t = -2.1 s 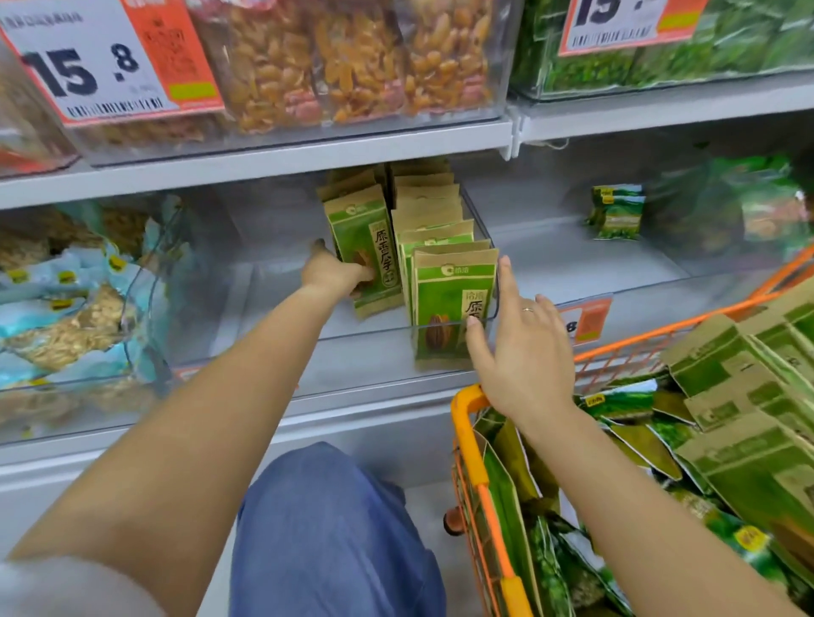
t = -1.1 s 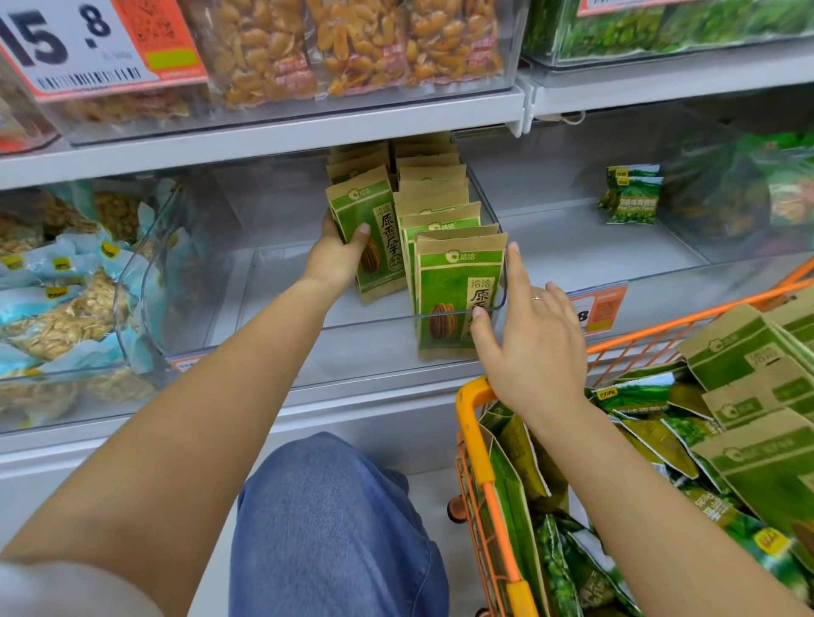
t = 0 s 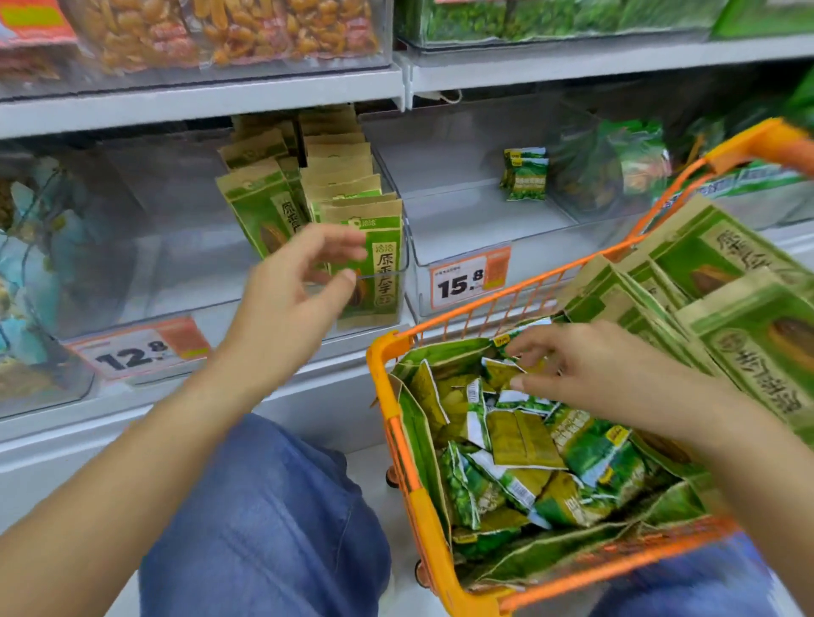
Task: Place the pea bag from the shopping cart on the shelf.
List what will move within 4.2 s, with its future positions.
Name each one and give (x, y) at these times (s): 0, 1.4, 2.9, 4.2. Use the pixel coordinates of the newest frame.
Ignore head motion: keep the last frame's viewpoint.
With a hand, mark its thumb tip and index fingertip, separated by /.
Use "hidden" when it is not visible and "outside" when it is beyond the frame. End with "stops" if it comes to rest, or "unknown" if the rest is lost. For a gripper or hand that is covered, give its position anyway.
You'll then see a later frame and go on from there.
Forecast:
green sunflower seed bag: hidden (529, 329) (295, 259) (293, 243)
left hand: (349, 271)/(367, 237) (510, 293)/(522, 288) (284, 240)/(269, 237) (301, 234)/(262, 202)
right hand: (504, 376)/(499, 353) (554, 295)/(543, 290) (411, 206)/(409, 206) (416, 212)/(403, 239)

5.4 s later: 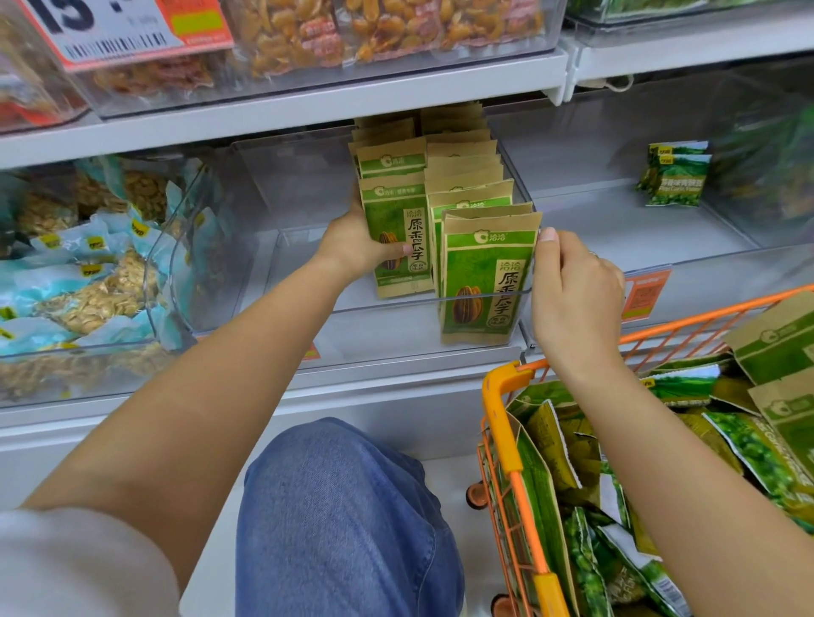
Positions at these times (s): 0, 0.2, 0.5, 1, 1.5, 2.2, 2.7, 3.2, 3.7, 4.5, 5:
green sunflower seed bag: (541, 502) (541, 502) (541, 502) (541, 502) (541, 502) (572, 504) (560, 427) (355, 231) (377, 222) (389, 253) (396, 238)
left hand: (411, 247)/(374, 197) (409, 236)/(380, 242) (408, 238)/(392, 235) (398, 251)/(379, 232) (555, 401)/(586, 408) (509, 379)/(526, 363) (515, 369)/(505, 382) (309, 200)/(316, 212) (339, 201)/(337, 204) (375, 245)/(356, 211) (383, 233)/(366, 205)
right hand: (558, 228)/(532, 257) (559, 230)/(534, 258) (558, 229)/(532, 254) (558, 228)/(531, 250) (657, 377)/(655, 383) (597, 462)/(626, 532) (617, 404)/(579, 438) (538, 214)/(519, 203) (551, 220)/(546, 216) (549, 228)/(534, 235) (549, 228)/(535, 234)

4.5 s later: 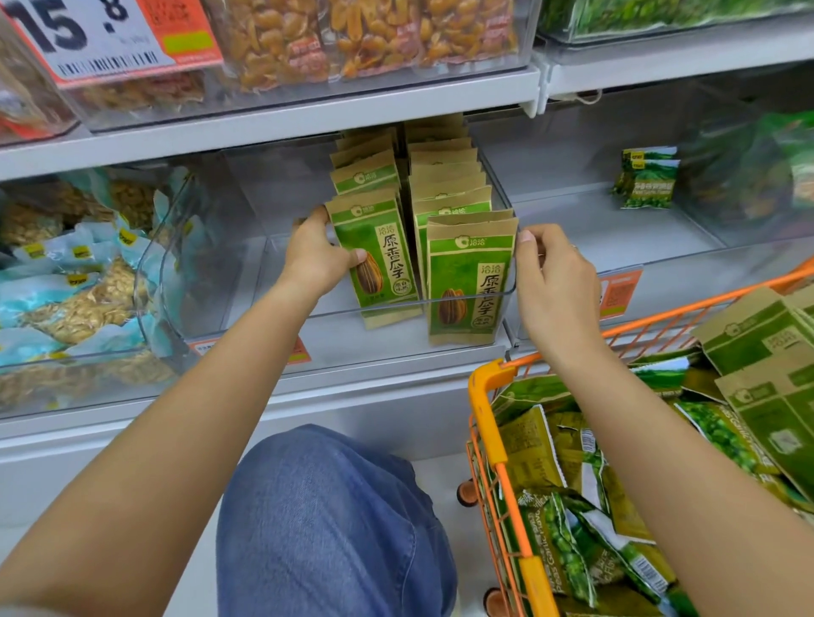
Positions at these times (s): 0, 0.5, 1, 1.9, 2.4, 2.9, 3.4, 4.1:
green sunflower seed bag: (376, 257) (383, 242) (386, 251) (386, 249) (382, 228) (384, 241) stops
small green pea bag: hidden hidden hidden hidden hidden hidden (577, 406) (593, 418)
left hand: (363, 249)/(343, 217) (371, 238)/(353, 211) (383, 274)/(368, 215) (390, 274)/(383, 252) (389, 260)/(377, 240) (386, 263)/(368, 241) (551, 395)/(558, 368) (633, 374)/(639, 352)
right hand: (528, 231)/(514, 238) (528, 231)/(516, 237) (529, 233)/(514, 239) (528, 232)/(515, 239) (530, 232)/(517, 236) (528, 231)/(517, 232) (600, 388)/(602, 385) (622, 377)/(622, 373)

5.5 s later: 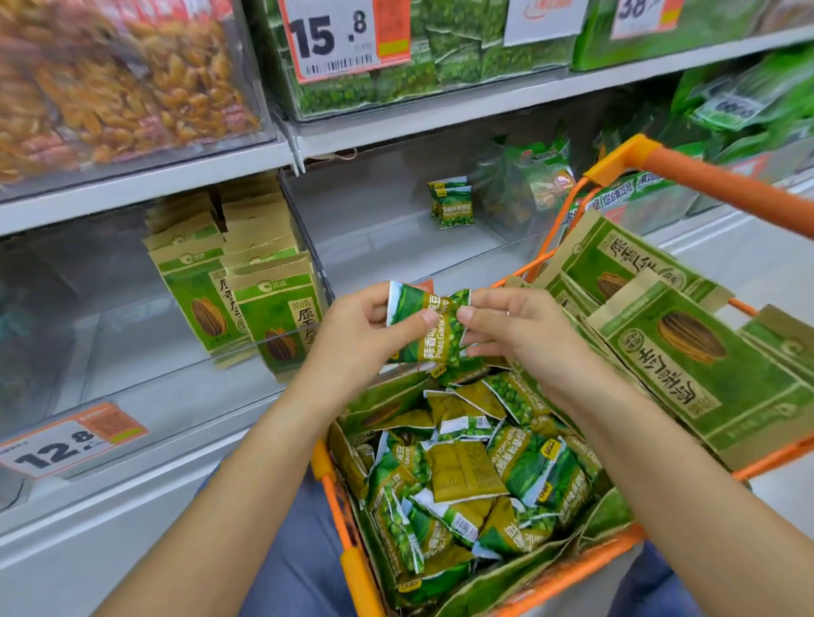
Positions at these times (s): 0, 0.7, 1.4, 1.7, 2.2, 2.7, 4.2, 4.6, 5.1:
small green pea bag: (429, 326) (460, 207) stops
green sunflower seed bag: (576, 380) (576, 380) (576, 380) (576, 380) (576, 380) (566, 344) (195, 310) (174, 354) (174, 354)
left hand: (432, 315)/(433, 300) (464, 220)/(456, 210) (463, 210)/(441, 185) (470, 210)/(449, 189) (503, 277)/(500, 259) (442, 321)/(456, 309) (206, 310)/(189, 300) (194, 315)/(166, 269) (335, 366)/(338, 336)
right hand: (456, 310)/(455, 311) (484, 229)/(500, 260) (489, 232)/(499, 261) (490, 230)/(499, 261) (521, 239)/(517, 241) (542, 318)/(585, 317) (314, 301)/(339, 282) (356, 277)/(347, 278) (381, 414)/(365, 367)

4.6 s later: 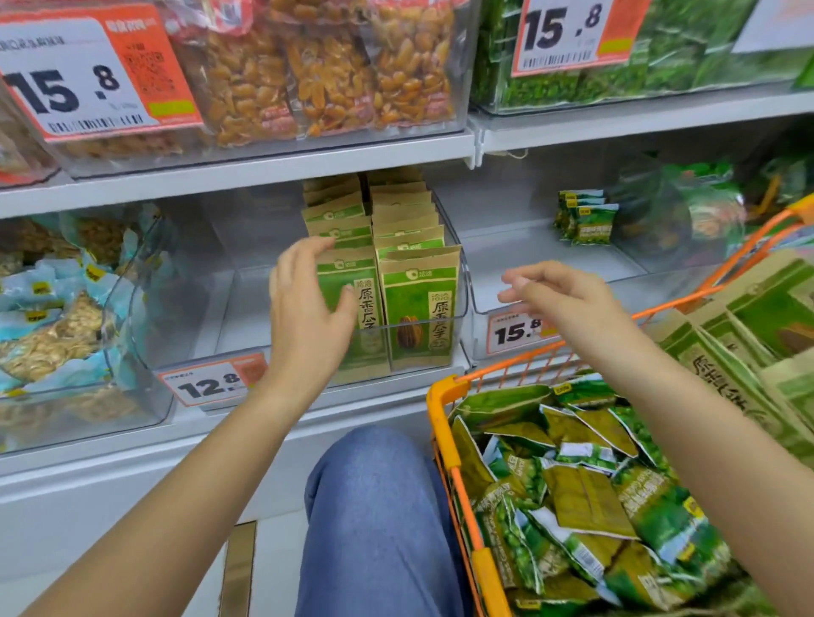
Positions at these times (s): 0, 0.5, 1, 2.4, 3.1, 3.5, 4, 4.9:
green sunflower seed bag: (502, 407) (493, 411) (539, 344) (312, 260) (348, 312) (345, 305) (353, 303) (357, 318)
left hand: (346, 288)/(331, 240) (473, 365)/(474, 335) (453, 322)/(472, 327) (304, 284)/(303, 271) (354, 326)/(340, 308) (350, 321)/(344, 304) (365, 318)/(321, 252) (354, 263)/(281, 236)
right hand: (511, 279)/(498, 278) (502, 422)/(490, 371) (561, 343)/(548, 330) (454, 272)/(467, 251) (454, 275)/(466, 261) (454, 274)/(466, 263) (454, 272)/(464, 262) (494, 250)/(487, 242)

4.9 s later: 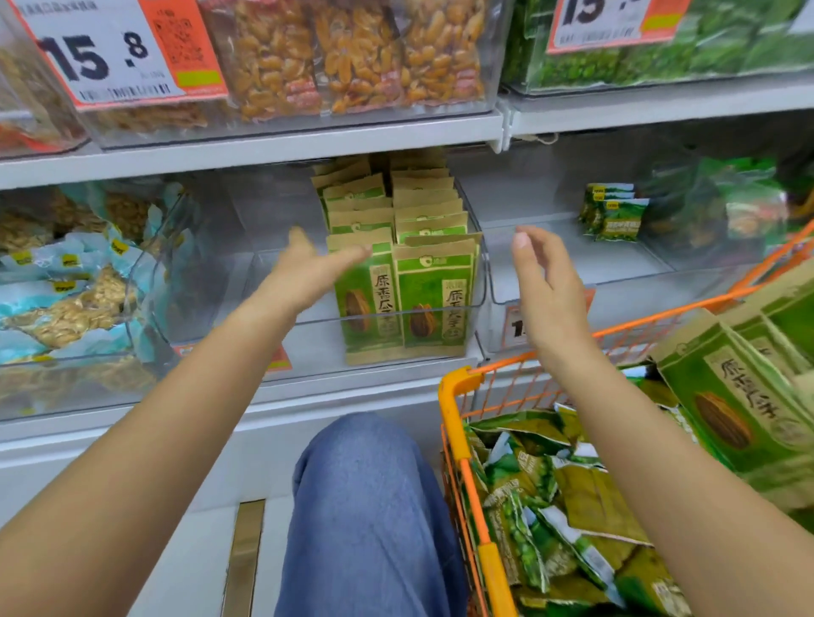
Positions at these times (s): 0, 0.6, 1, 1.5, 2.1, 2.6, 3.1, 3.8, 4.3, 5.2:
green sunflower seed bag: (735, 401) (718, 399) (711, 402) (709, 366) (314, 233) (364, 299) (361, 295) (361, 295) (361, 295) hidden
green sunflower seed bag: outside outside outside outside hidden hidden outside (674, 417) (466, 334) (361, 306)
left hand: (371, 247)/(300, 218) (666, 391)/(658, 344) (655, 360)/(661, 326) (624, 329)/(614, 316) (304, 240)/(299, 207) (350, 267)/(328, 223) (614, 388)/(619, 397) (653, 366)/(635, 341) (464, 342)/(463, 311) (354, 288)/(329, 277)
right hand: (516, 238)/(508, 231) (782, 379)/(797, 363) (730, 360)/(751, 333) (751, 286)/(758, 352) (484, 273)/(496, 245) (484, 298)/(499, 265) outside (647, 374)/(655, 362) (482, 299)/(467, 291) (472, 264)/(485, 251)

